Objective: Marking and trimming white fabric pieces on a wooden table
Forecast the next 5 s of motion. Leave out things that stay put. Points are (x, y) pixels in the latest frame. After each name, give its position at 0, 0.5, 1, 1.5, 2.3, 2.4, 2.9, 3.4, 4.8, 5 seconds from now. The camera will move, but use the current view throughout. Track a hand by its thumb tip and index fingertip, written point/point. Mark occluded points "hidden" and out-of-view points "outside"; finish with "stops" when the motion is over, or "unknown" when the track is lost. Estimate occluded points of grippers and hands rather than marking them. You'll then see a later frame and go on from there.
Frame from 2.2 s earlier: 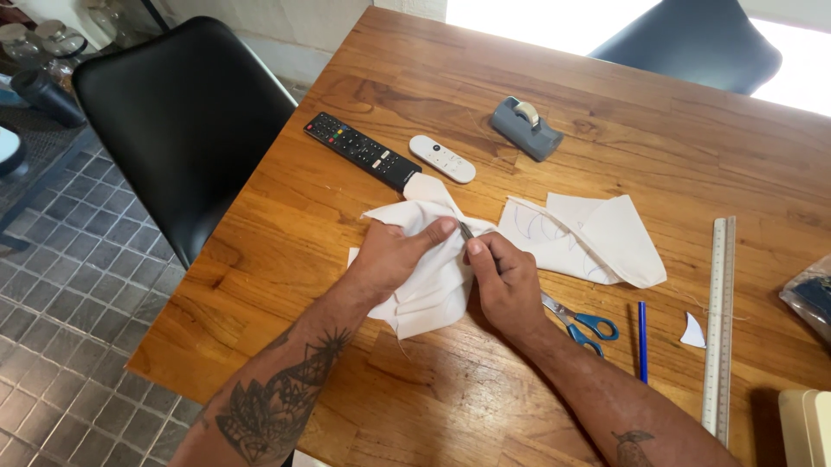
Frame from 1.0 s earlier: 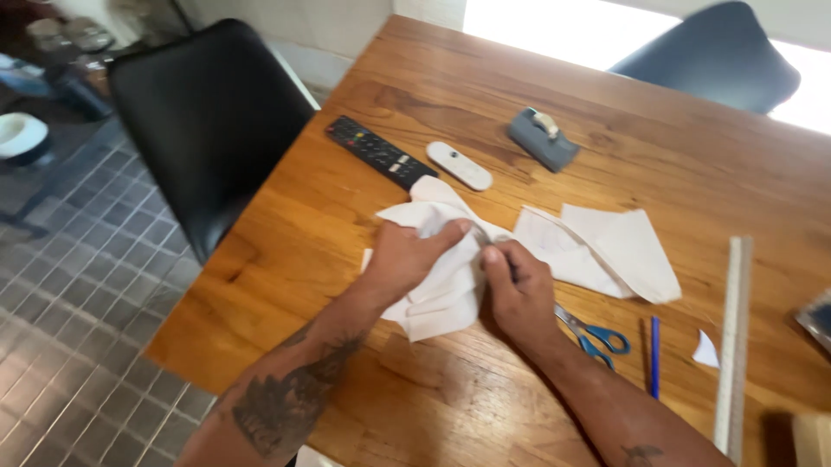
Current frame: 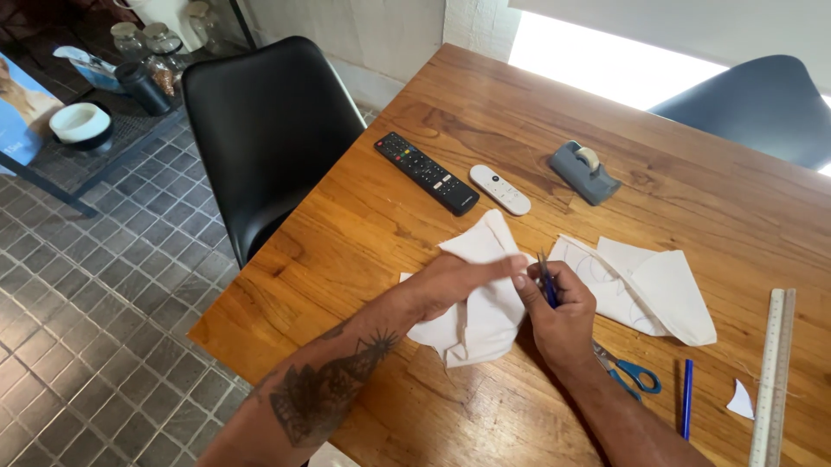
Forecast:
small blue thread snips: (547, 280) (560, 273) (563, 273) (557, 272) (525, 266) (525, 267) (524, 267) (536, 263) (565, 279) (587, 267)
left hand: (529, 262)/(516, 261) (525, 279)/(511, 266) (539, 263)/(508, 278) (515, 250)/(481, 255) (520, 249)/(480, 275) (519, 250)/(479, 275) (523, 245)/(490, 267) (533, 246)/(500, 244) (526, 268)/(491, 260) (501, 254)/(489, 236)
right hand: (518, 276)/(528, 273) (538, 262)/(542, 265) (545, 259)/(542, 264) (558, 275)/(543, 276) (533, 271)/(512, 291) (534, 270)/(515, 289) (529, 268)/(514, 288) (542, 270)/(517, 286) (538, 263)/(536, 264) (569, 249)/(566, 253)

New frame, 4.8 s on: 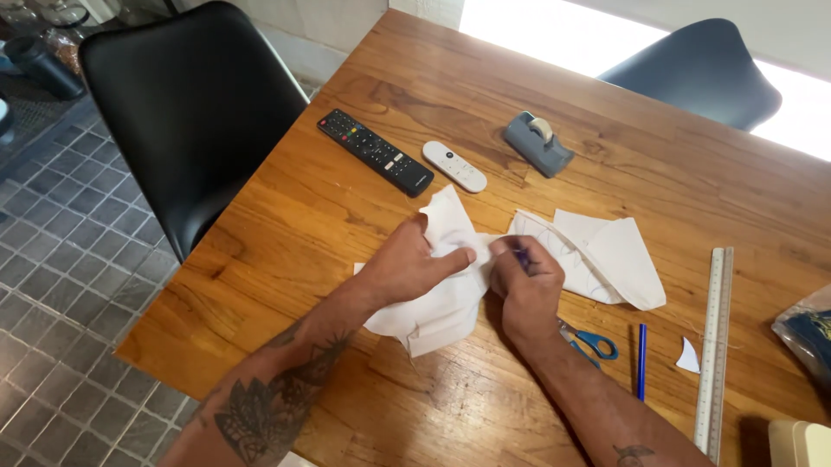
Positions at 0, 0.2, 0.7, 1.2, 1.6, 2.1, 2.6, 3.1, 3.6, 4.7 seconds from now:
small blue thread snips: (521, 257) (542, 243) (476, 248) (480, 247) (481, 248) (481, 249) (495, 255) (516, 249) (526, 249) (477, 245)
left hand: (482, 251)/(447, 243) (455, 237)/(443, 218) (456, 232)/(447, 214) (461, 238)/(448, 224) (462, 239)/(450, 221) (460, 235)/(450, 221) (460, 224)/(448, 215) (481, 245)/(439, 254) (467, 244)/(459, 236) (471, 220)/(453, 235)
right hand: (494, 243)/(492, 244) (524, 226)/(521, 231) (477, 257)/(468, 265) (483, 253)/(473, 266) (482, 252)/(473, 266) (480, 253)/(471, 264) (489, 251)/(479, 256) (497, 240)/(497, 242) (510, 230)/(509, 234) (481, 252)/(467, 259)

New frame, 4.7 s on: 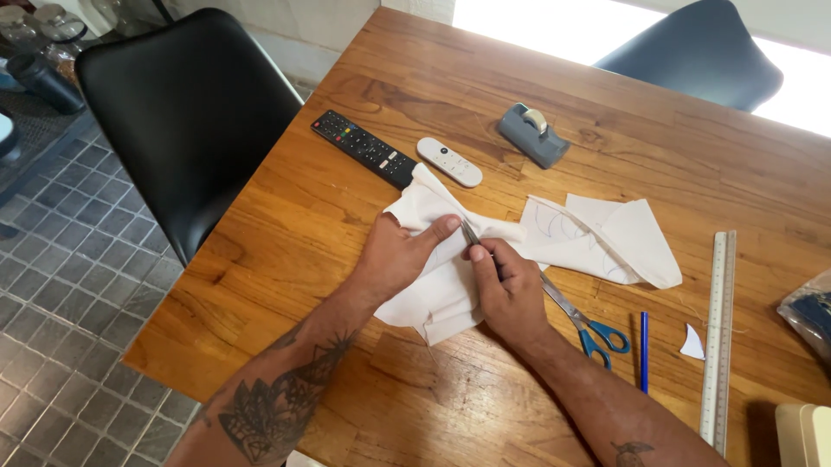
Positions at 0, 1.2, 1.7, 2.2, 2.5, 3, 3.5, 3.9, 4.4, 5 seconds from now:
small blue thread snips: (474, 239) (512, 244) (506, 245) (518, 242) (477, 248) (480, 238) (480, 240) (513, 245) (515, 246) (516, 260)
left hand: (467, 214)/(450, 230) (466, 229)/(452, 231) (477, 234)/(453, 240) (470, 232)/(455, 223) (468, 228)/(450, 219) (464, 227)/(447, 229) (467, 229)/(452, 230) (474, 248)/(457, 243) (469, 248)/(447, 262) (460, 234)/(446, 248)
right hand: (478, 246)/(464, 253) (495, 232)/(499, 219) (484, 236)/(487, 234) (500, 228)/(496, 227) (477, 252)/(467, 259) (487, 243)/(470, 259) (484, 241)/(471, 260) (489, 234)/(500, 219) (491, 235)/(496, 236) (502, 244)/(500, 242)

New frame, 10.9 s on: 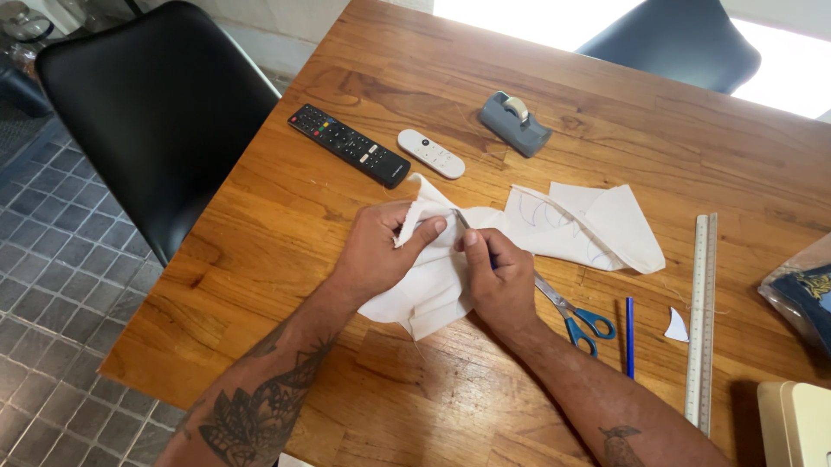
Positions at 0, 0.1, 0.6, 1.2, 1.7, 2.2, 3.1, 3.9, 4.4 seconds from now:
small blue thread snips: (469, 230) (469, 229) (463, 233) (467, 234) (488, 232) (465, 233) (467, 232) (480, 236) hidden
left hand: (445, 217)/(427, 239) (442, 222)/(429, 241) (445, 222)/(430, 242) (446, 226)/(429, 247) (444, 215)/(417, 245) (443, 218)/(420, 246) (442, 219)/(428, 244) (450, 221)/(444, 234) (451, 220)/(449, 228)
right hand: (474, 230)/(457, 245) (476, 228)/(457, 244) (465, 232)/(452, 247) (467, 232)/(456, 243) (494, 222)/(471, 241) (465, 233)/(454, 249) (469, 229)/(455, 248) (480, 231)/(465, 249) (494, 224)/(473, 242)

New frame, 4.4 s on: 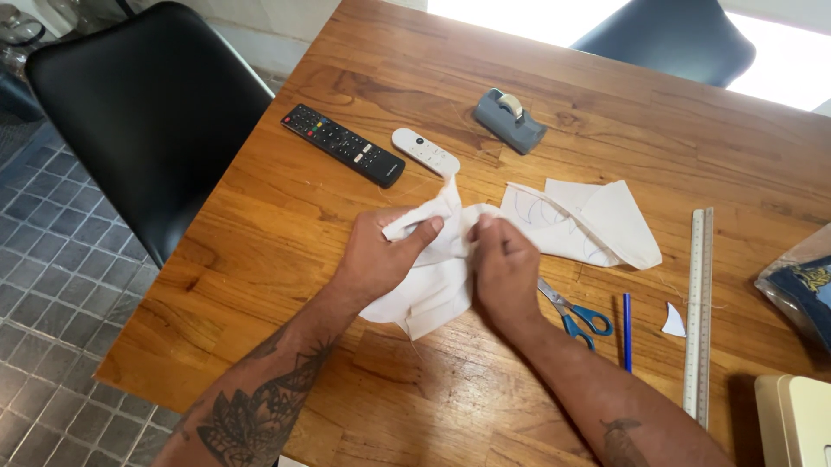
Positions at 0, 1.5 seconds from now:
right hand: (490, 221)/(470, 240) (468, 232)/(460, 251)

